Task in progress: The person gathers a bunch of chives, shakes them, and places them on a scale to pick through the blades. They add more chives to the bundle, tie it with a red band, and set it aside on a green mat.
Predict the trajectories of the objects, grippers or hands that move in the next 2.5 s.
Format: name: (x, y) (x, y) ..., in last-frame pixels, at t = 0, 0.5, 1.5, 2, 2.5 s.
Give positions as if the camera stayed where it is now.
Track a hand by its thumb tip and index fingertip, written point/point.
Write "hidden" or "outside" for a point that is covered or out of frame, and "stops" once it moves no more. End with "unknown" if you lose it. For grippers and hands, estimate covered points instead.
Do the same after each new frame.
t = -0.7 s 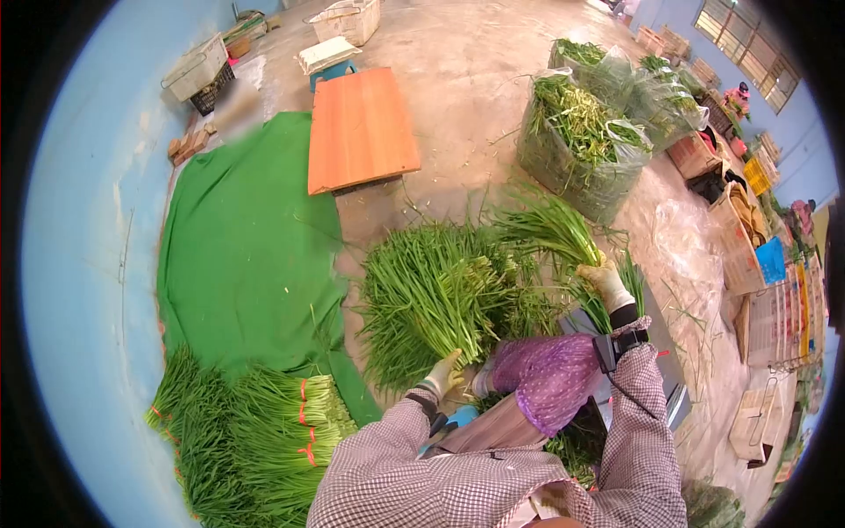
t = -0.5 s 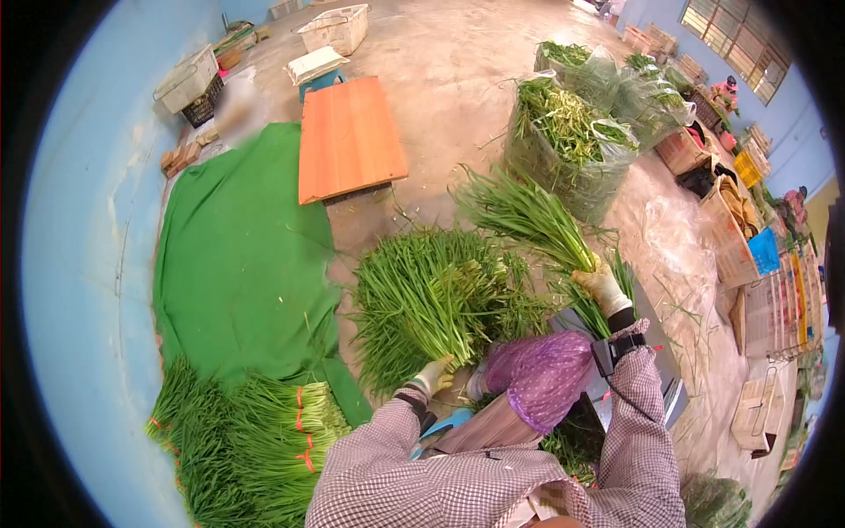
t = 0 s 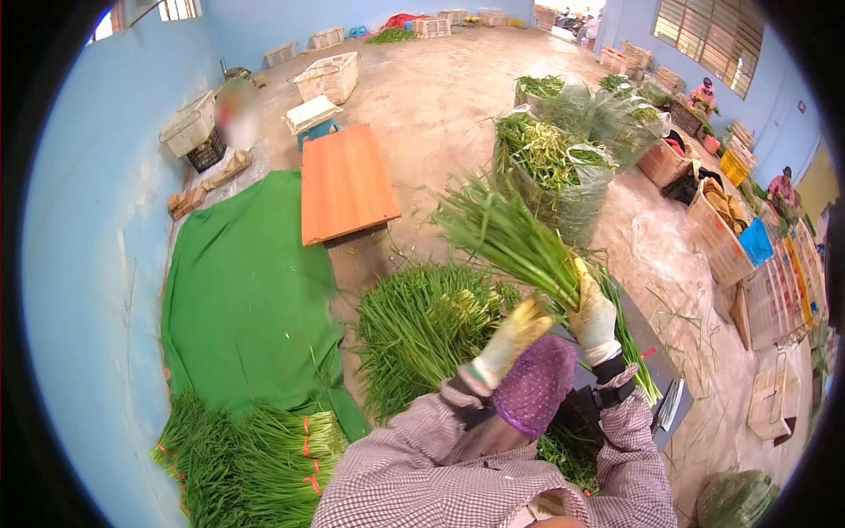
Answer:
bunch of green chives: (518, 240) (593, 286) (684, 463) (666, 458) (652, 439)
left hand: (533, 311)/(542, 303) (598, 343)/(606, 338) (613, 474)/(632, 457) (609, 473)/(627, 454) (595, 455)/(609, 439)
right hand: (571, 300)/(583, 260) (583, 427)/(619, 386) (709, 464)/(710, 441) (767, 476)/(763, 459) unknown

